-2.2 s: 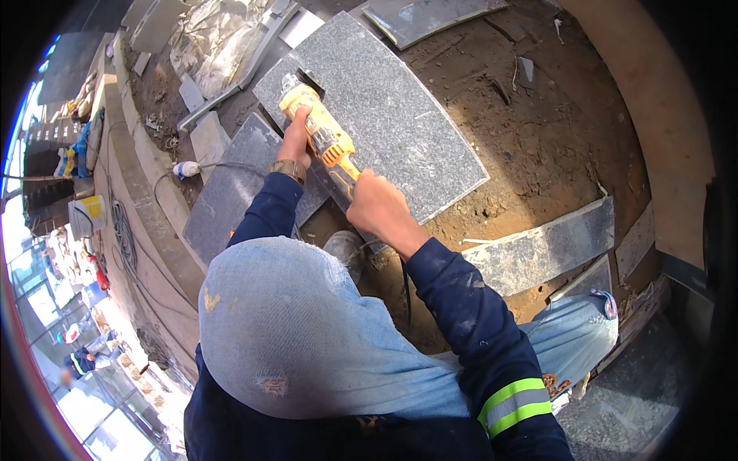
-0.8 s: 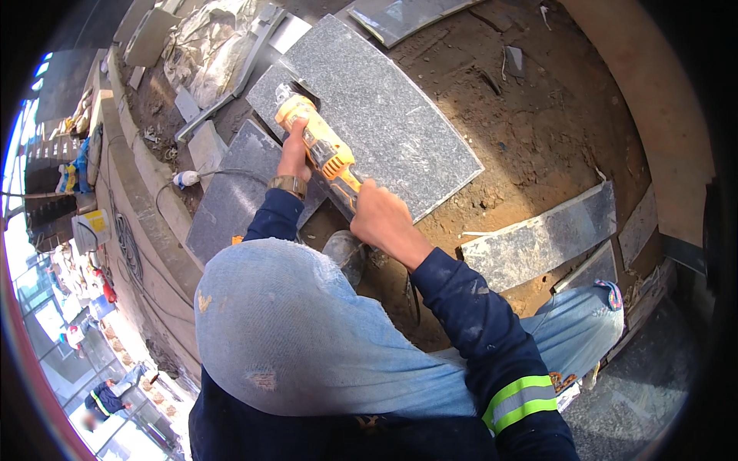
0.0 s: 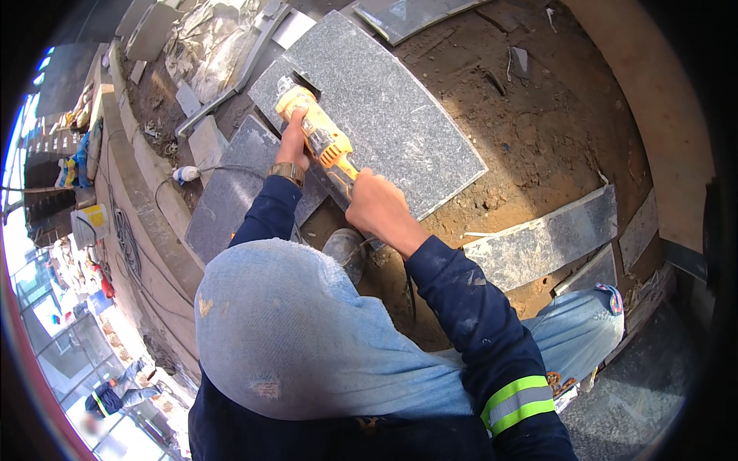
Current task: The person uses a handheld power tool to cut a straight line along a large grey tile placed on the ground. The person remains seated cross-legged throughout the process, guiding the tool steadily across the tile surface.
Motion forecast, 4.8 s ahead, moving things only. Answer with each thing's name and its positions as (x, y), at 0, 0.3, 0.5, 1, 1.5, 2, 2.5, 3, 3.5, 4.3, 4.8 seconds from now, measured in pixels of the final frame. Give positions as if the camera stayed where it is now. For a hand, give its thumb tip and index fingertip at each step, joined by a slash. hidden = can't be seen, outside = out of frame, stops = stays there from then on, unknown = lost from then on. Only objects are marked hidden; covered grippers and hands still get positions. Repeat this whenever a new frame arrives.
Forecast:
yellow angle grinder: (323, 133) (323, 133) (324, 133) (327, 138) (328, 141) (331, 144) (326, 139) (324, 136) (326, 140) stops
left hand: (303, 107)/(318, 110) (303, 107)/(318, 110) (304, 107)/(319, 109) (304, 112)/(319, 115) (305, 115)/(320, 118) (307, 116)/(322, 120) (305, 112)/(320, 116) (304, 109)/(318, 111) (306, 112)/(320, 115) stops
right hand: (362, 203)/(369, 188) (361, 203)/(369, 188) (361, 203)/(369, 188) (367, 209)/(372, 195) (370, 214)/(375, 200) (371, 215)/(377, 202) (368, 209)/(373, 197) (365, 206)/(370, 192) (368, 209)/(373, 194) (373, 216)/(379, 204) (371, 211)/(376, 198)

